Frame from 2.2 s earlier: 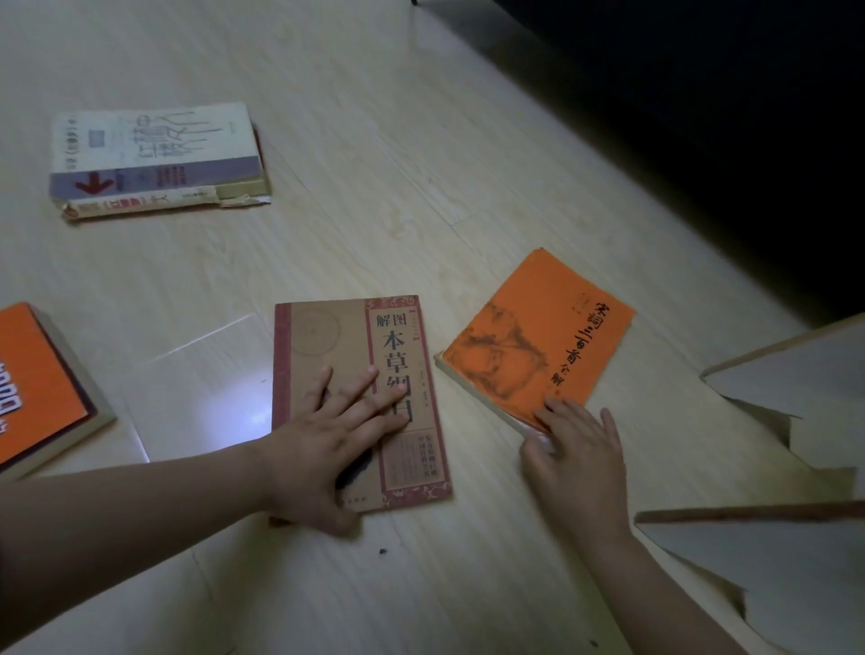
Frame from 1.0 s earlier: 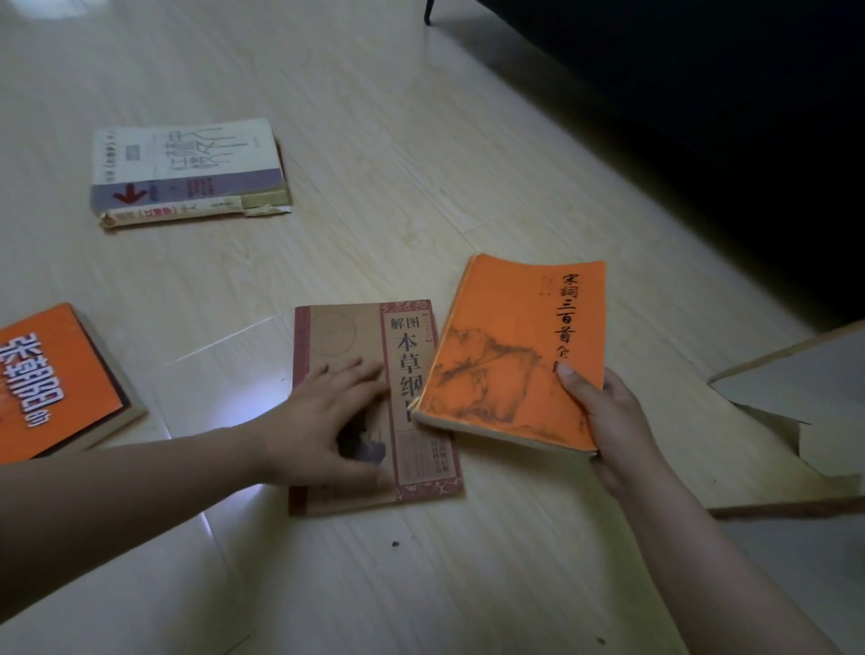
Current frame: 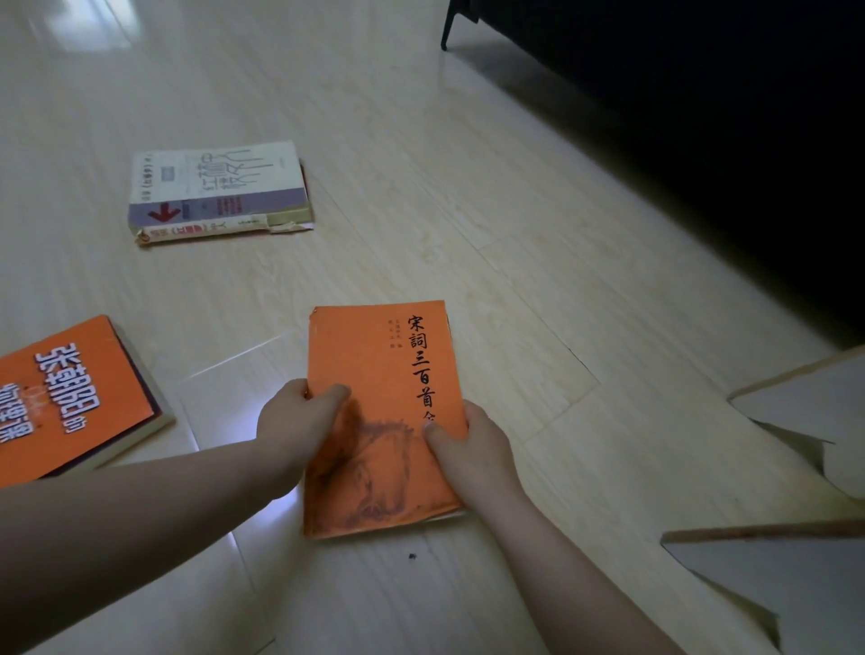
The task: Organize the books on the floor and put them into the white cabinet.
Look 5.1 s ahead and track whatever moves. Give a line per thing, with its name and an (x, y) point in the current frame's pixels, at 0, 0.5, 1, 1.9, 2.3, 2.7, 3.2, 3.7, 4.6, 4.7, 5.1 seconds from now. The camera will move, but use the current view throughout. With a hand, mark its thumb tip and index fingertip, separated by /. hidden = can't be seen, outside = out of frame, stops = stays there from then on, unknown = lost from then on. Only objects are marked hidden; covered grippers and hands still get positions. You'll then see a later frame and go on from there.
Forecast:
tan book with red border and robed figure: (361, 465) (325, 522) (481, 203) (489, 261) (447, 252) (447, 320) (483, 352) (491, 360) (494, 363) (496, 362) (495, 369)
orange book with black calligraphy: (384, 416) (420, 432) (515, 335) (495, 358) (499, 352) (570, 341) (644, 290) (543, 258) (515, 270) (517, 274) (518, 280)
left hand: (340, 377)/(333, 389) (394, 397)/(374, 394) (455, 354)/(430, 313) (450, 375)/(426, 312) (458, 377)/(431, 305) (404, 327)/(415, 310) (401, 347)/(415, 325) (411, 347)/(424, 319) (427, 360)/(433, 305) (431, 363)/(433, 302) (440, 377)/(435, 310)
right hand: (426, 418)/(436, 403) (451, 412)/(452, 428) (555, 339)/(561, 318) (518, 365)/(547, 332) (522, 355)/(557, 325) (601, 343)/(631, 320) (647, 317)/(677, 305) (583, 333)/(566, 324) (630, 316)/(574, 308) (624, 323)/(584, 314) (518, 397)/(549, 353)

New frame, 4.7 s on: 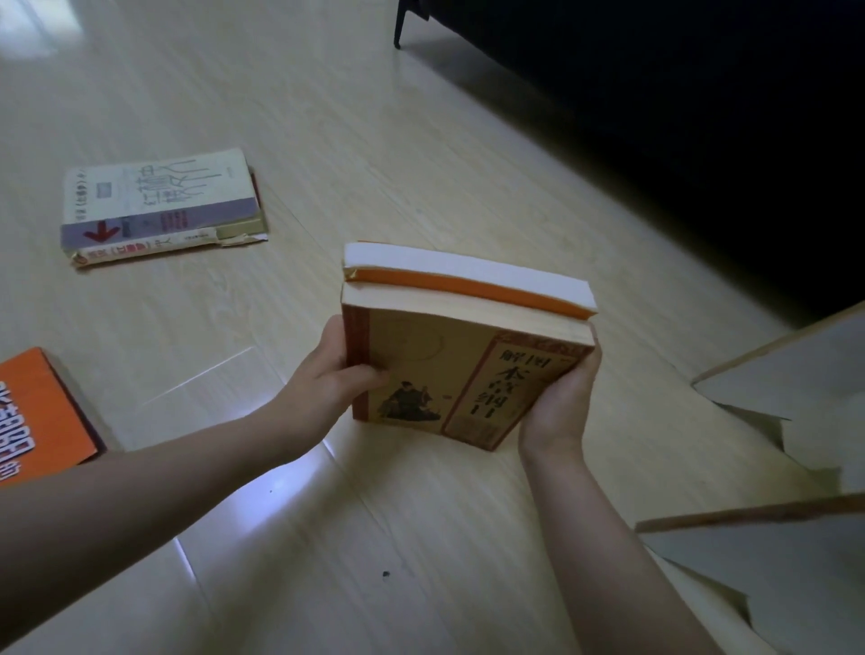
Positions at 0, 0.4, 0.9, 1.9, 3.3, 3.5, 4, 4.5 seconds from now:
tan book with red border and robed figure: (454, 371) (454, 378) (518, 336) hidden outside outside outside outside
orange book with black calligraphy: (468, 281) (469, 287) (560, 145) hidden outside outside outside outside
left hand: (387, 378)/(388, 312) (399, 390)/(391, 321) (470, 316)/(465, 282) unknown
right hand: (580, 322)/(537, 317) (474, 408)/(508, 358) (562, 331)/(570, 318) unknown

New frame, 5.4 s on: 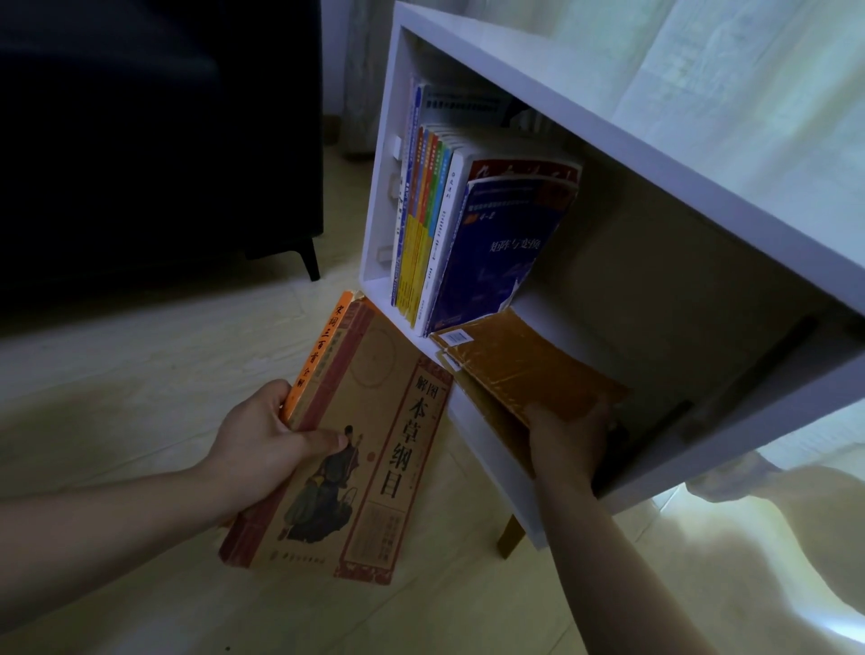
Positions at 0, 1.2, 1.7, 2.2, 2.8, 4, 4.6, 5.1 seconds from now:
tan book with red border and robed figure: (346, 443) (341, 445) (339, 448) (339, 449) (330, 442) (413, 365) (513, 311) (513, 336)
orange book with black calligraphy: (318, 355) (314, 356) (311, 359) (311, 361) (304, 350) (358, 273) (518, 199) (534, 230)
thin brown book with barcode: (530, 378) hidden hidden (525, 373) (499, 249) (510, 179) stops
left hand: (349, 438)/(318, 415) (344, 442)/(315, 417) (342, 442)/(316, 417) (343, 445)/(314, 420) (341, 439)/(308, 418) (415, 373)/(377, 342) (477, 332)/(448, 296) (463, 354)/(462, 307)

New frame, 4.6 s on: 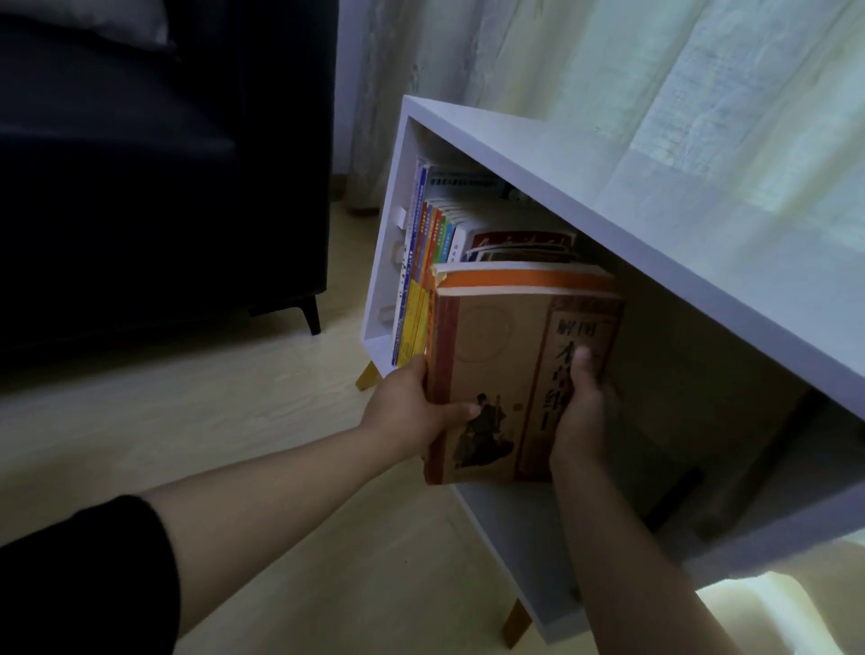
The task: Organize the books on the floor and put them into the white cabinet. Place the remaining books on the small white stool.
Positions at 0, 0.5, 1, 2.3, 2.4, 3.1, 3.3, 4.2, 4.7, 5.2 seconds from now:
tan book with red border and robed figure: (516, 385) (517, 408) (524, 379) (503, 336) (508, 341) (503, 341) (505, 342) (526, 358) hidden hidden
orange book with black calligraphy: (520, 277) (536, 304) (538, 293) (463, 298) (465, 301) (460, 309) (455, 321) (465, 332) hidden hidden
left hand: (480, 403)/(450, 362) (466, 424)/(464, 374) (479, 397)/(471, 354) (467, 376)/(438, 349) (465, 376)/(436, 353) (445, 361)/(429, 356) (419, 366)/(405, 361) (98, 470)/(91, 441) unknown
right hand: (577, 343)/(559, 348) (573, 388)/(582, 390) (549, 388)/(559, 399) unknown

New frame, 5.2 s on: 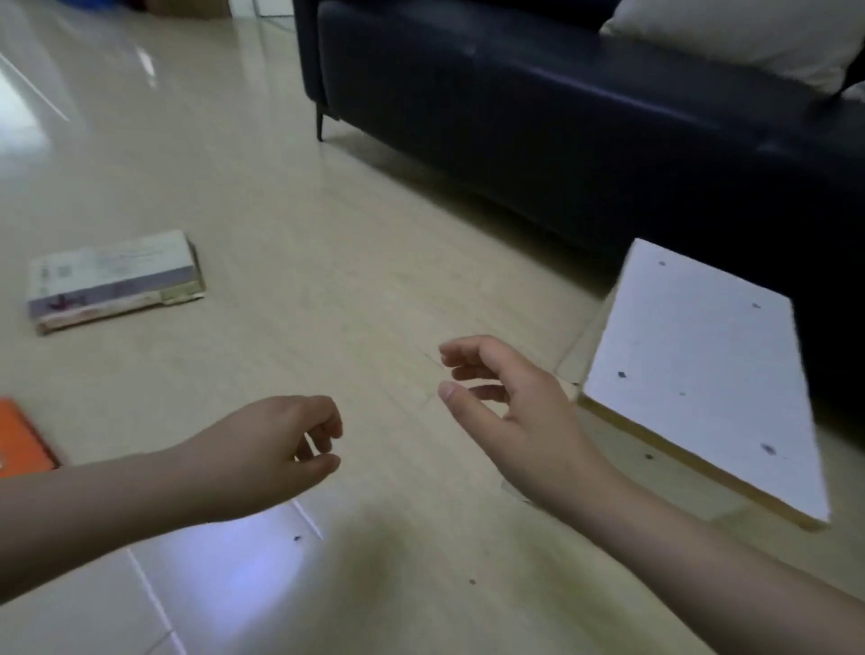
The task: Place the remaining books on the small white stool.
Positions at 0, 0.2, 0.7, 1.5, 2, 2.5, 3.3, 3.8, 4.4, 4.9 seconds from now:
orange book with bold white title: (16, 440) (16, 440) (16, 440) outside outside outside outside outside outside outside
white and purple book with red arrow: (114, 278) (114, 278) (114, 278) (114, 278) (107, 281) (165, 311) (236, 348) (250, 370) (261, 392) (265, 389)
left hand: (341, 454)/(340, 440) (215, 454)/(215, 443) (36, 452)/(23, 431) (64, 455)/(29, 420) (86, 417)/(50, 377) (128, 466)/(111, 431) (91, 462)/(58, 439) (84, 497)/(24, 500) (100, 495)/(38, 502) (102, 496)/(43, 529)
right hand: (444, 379)/(436, 348) (292, 410)/(291, 382) (113, 419)/(131, 396) (113, 342)/(110, 302) (126, 334)/(129, 289) (172, 376)/(189, 331) (202, 365)/(239, 308) (231, 406)/(280, 369) (241, 403)/(308, 360) (249, 397)/(310, 382)

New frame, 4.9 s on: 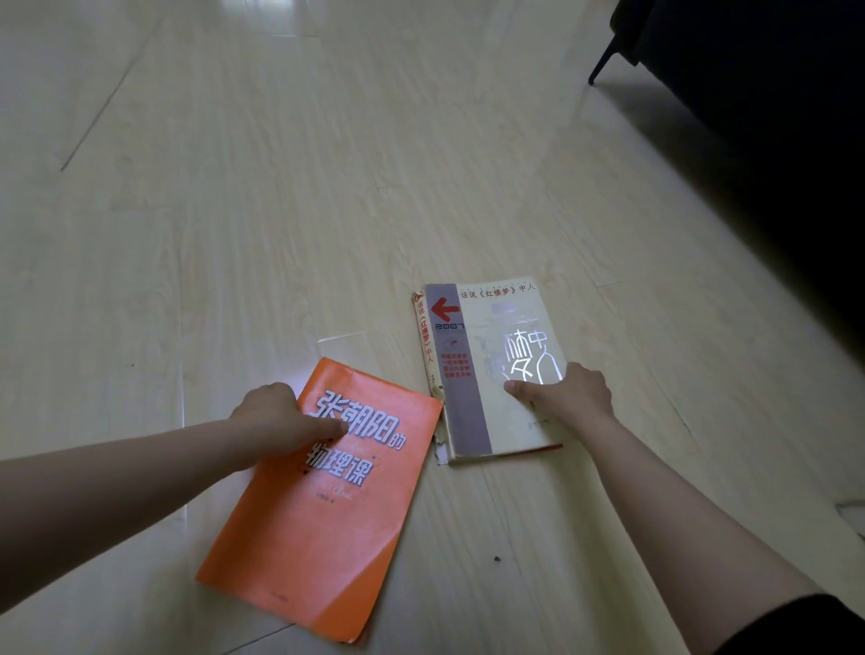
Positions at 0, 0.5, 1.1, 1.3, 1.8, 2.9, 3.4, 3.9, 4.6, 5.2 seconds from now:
orange book with bold white title: (328, 493) (332, 501) (327, 502) (338, 477) (466, 337) hidden hidden hidden hidden hidden
white and purple book with red arrow: (493, 365) (498, 367) (501, 367) (519, 350) outside hidden hidden hidden hidden hidden
left hand: (349, 419)/(298, 425) (352, 431)/(314, 427) (346, 437)/(324, 429) (372, 411)/(349, 408) (495, 210)/(443, 192) unknown
right hand: (500, 379)/(546, 382) (527, 382)/(533, 377) (520, 390)/(522, 385) (536, 374)/(548, 368) (857, 390)/(862, 410) unknown

